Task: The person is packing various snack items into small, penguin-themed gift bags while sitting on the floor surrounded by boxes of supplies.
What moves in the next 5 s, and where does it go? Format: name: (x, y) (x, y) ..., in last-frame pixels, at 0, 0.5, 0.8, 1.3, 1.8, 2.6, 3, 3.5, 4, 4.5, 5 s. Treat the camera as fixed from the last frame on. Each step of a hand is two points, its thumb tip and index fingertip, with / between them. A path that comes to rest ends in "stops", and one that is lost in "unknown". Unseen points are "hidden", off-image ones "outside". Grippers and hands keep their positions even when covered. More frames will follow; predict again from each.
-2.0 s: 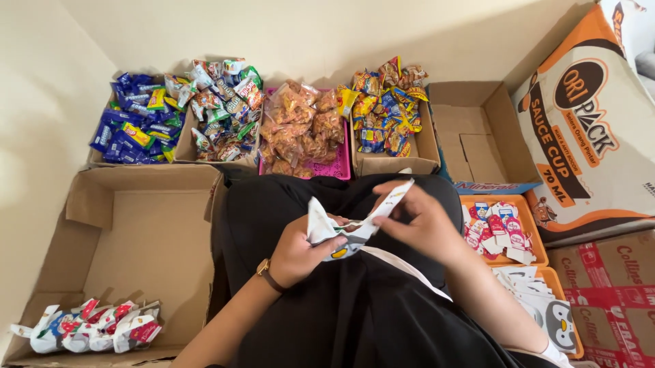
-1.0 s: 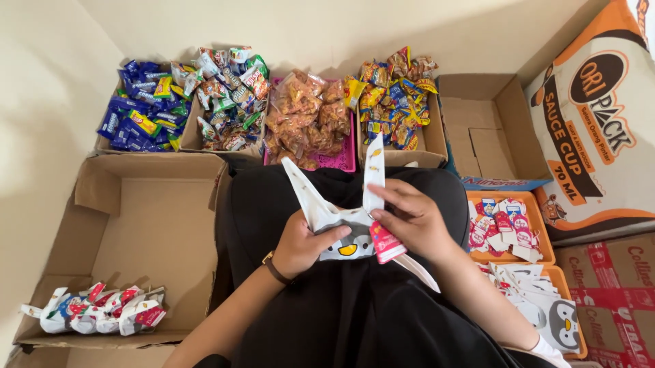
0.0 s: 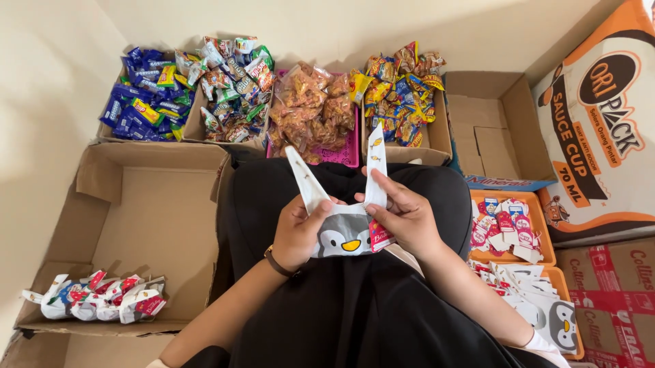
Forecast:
penguin gift bag: (344, 231) (346, 240) (354, 247) (359, 239) (358, 244) (351, 232) (338, 232) (340, 225) (355, 237) (347, 235) (321, 222)
red birthday tag: (380, 235) (381, 240) (382, 244) (384, 251) (385, 259) hidden hidden hidden hidden hidden (350, 226)
left hand: (332, 201)/(335, 201) (332, 198)/(326, 162) (352, 222)/(344, 171) (343, 206)/(346, 161) (342, 201)/(349, 164) (352, 204)/(360, 202) (348, 202)/(345, 190) (340, 192)/(335, 174) (367, 230)/(366, 187) (352, 207)/(351, 215) (318, 177)/(332, 187)
right hand: (365, 212)/(374, 172) (363, 207)/(352, 195) (351, 230)/(358, 215) (371, 206)/(376, 204) (368, 230)/(361, 228) (378, 220)/(366, 226) (360, 230)/(353, 228) (357, 225)/(353, 223) (357, 215)/(357, 205) (363, 208)/(357, 171) (345, 236)/(335, 222)

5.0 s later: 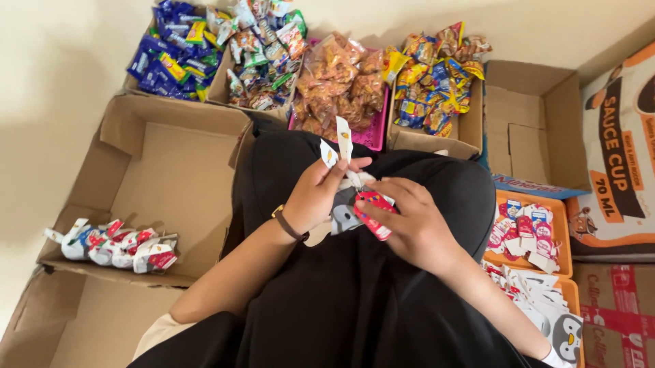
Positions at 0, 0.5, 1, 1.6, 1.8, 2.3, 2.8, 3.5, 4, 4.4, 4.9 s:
penguin gift bag: (346, 204) (344, 209) (251, 218) (167, 260) (169, 258) (158, 259) (165, 256) (159, 258) (172, 256) stops
red birthday tag: (376, 213) (358, 223) (276, 231) (181, 248) (179, 254) (174, 248) hidden hidden hidden hidden hidden
penguin gift bag: (555, 329) (555, 329) (555, 329) (555, 329) (555, 329) (555, 329) (555, 329) (555, 329) (555, 329) (563, 328) (570, 327)
left hand: (348, 157)/(361, 169) (361, 187)/(366, 206) (317, 220)/(312, 174) (191, 249)/(179, 227) (170, 260)/(173, 246) (181, 255)/(129, 227) (208, 245)/(211, 238) (215, 247)/(200, 230) (243, 185)/(242, 179) (299, 175)/(289, 152) (309, 168)/(298, 144)
right hand: (369, 222)/(361, 206) (354, 235)/(371, 173) (370, 223)/(371, 169) (442, 166)/(452, 151) (445, 169)/(453, 154) (454, 164)/(461, 153) (453, 165)/(459, 153) (455, 165)/(457, 154) (533, 188)/(535, 182) (622, 257)/(625, 250) (569, 327)/(567, 322)

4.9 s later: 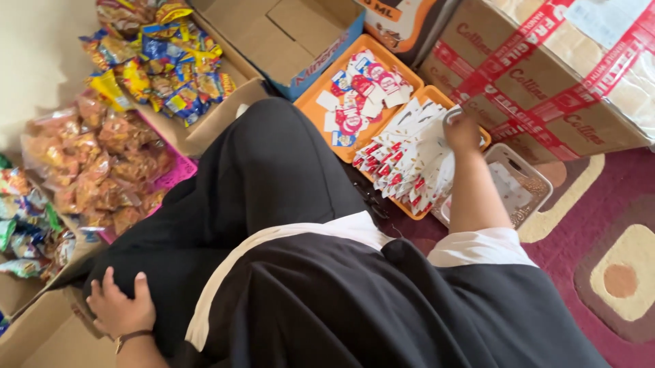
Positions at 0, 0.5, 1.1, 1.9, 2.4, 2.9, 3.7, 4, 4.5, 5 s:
penguin gift bag: (446, 131) (444, 132) (414, 99) (205, 200) (159, 289) (163, 292) (190, 307) (182, 318) (118, 287) (117, 263)
clear packet of orange snacks: hidden hidden hidden hidden hidden hidden hidden hidden (47, 187) (99, 147)
left hand: (140, 275)/(108, 270) (137, 274)/(107, 271) (137, 280)/(105, 276) (187, 239)/(194, 223) (167, 302)/(46, 292) (136, 283)/(134, 268) (141, 300)/(143, 270) (154, 311)/(155, 284) (98, 274)/(98, 259) (62, 267)/(74, 248)
right hand: (451, 124)/(449, 120) (441, 140)/(454, 128) (422, 94)/(423, 94) (209, 188)/(216, 180) (167, 256)/(157, 254) (171, 259)/(163, 258) (201, 326)/(192, 320) (173, 340)/(162, 350) (103, 301)/(64, 310) (121, 152)/(114, 133)

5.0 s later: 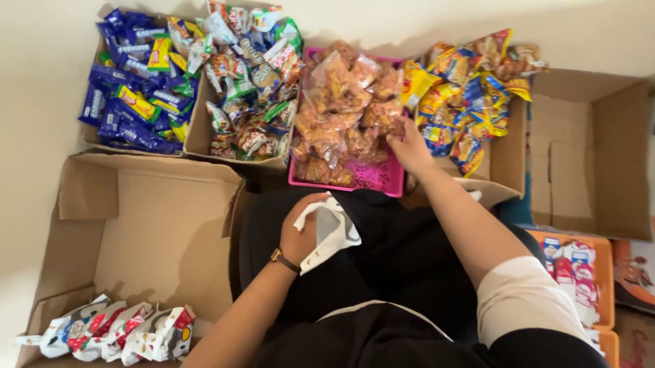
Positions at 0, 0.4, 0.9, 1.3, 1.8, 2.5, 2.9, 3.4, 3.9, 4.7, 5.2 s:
penguin gift bag: (330, 230) (328, 221) (331, 228) (334, 242) (346, 300) (345, 313) (358, 358) (345, 330) (320, 336) (322, 329) (322, 322)
clear packet of orange snacks: (383, 121) (373, 123) (381, 146) (386, 196) (379, 318) (371, 349) outside (334, 340) (313, 348) (317, 337) hidden
left hand: (312, 204)/(326, 194) (310, 198)/(326, 190) (312, 202)/(329, 194) (320, 222)/(328, 208) (318, 270)/(349, 254) (327, 281)/(344, 260) (340, 309)/(367, 287) (331, 318)/(352, 296) (302, 307)/(315, 293) (315, 312)/(318, 285) (303, 308)/(315, 262)
right hand: (387, 136)/(395, 117) (378, 129)/(387, 107) (380, 147)/(386, 144) (389, 203)/(389, 188) (395, 316)/(398, 279) (385, 338)/(377, 309) (378, 363)/(341, 363) (365, 324)/(342, 315) (343, 344)/(311, 344) (350, 326)/(328, 328) (345, 329)/(322, 326)

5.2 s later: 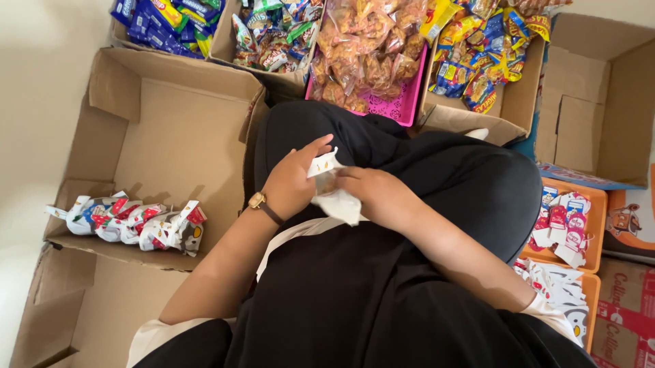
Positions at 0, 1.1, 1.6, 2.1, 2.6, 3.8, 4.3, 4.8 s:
penguin gift bag: (333, 188) (337, 110) (336, 109) (327, 134) (316, 178) (315, 188) (317, 185) (315, 191)
clear packet of orange snacks: hidden (329, 110) (326, 104) (321, 131) hidden hidden (313, 190) (312, 187)
green and white snack packet: hidden hidden (282, 51) (291, 47) (300, 161) hidden (314, 172) (313, 164)
left hand: (315, 177)/(331, 134) (276, 63)/(277, 44) (285, 64)/(280, 52) (278, 46)/(280, 31) (292, 176)/(284, 150) (322, 172)/(323, 149) (310, 148)/(327, 159) (306, 167)/(316, 165)
right hand: (352, 196)/(332, 189) (343, 121)/(332, 111) (341, 116)/(330, 105) (339, 140)/(325, 133) (335, 177)/(314, 169) (335, 193)/(326, 197) (331, 201)/(320, 192) (334, 200)/(320, 194)

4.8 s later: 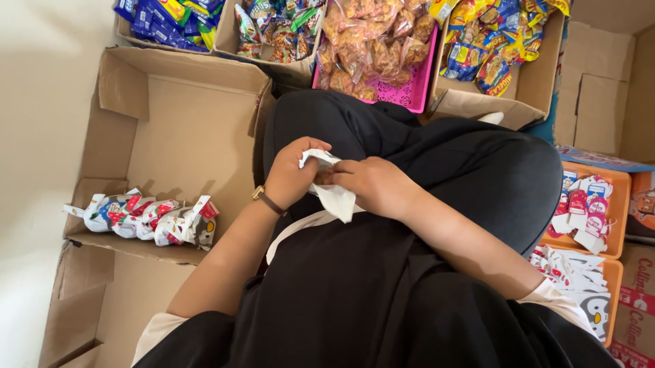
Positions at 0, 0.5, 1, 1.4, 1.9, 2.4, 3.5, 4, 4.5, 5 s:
penguin gift bag: (326, 182) (329, 167) (334, 105) (318, 81) (319, 84) (317, 101) (329, 200) (332, 191) (331, 173) (329, 178)
clear packet of orange snacks: (323, 178) (321, 166) (324, 106) (311, 85) (311, 88) (308, 103) (325, 200) (326, 193) (329, 183) hidden
blue snack packet: hidden hidden hidden hidden (192, 33) (190, 31) (309, 186) (320, 174) (326, 167) hidden
left hand: (316, 158)/(326, 155) (311, 129)/(326, 130) (248, 58)/(243, 50) (187, 37)/(181, 25) (205, 51)/(190, 42) (182, 29)/(182, 22) (302, 180)/(315, 189) (319, 162)/(317, 171) (298, 178)/(328, 153) (325, 198)/(328, 147)
right hand: (345, 190)/(331, 185) (339, 175)/(327, 170) (345, 123)/(332, 108) (330, 95)/(320, 81) (331, 95)/(319, 83) (326, 116)/(317, 101) (337, 203)/(325, 197) (336, 197)/(326, 198) (344, 194)/(338, 182) (337, 201)/(336, 178)

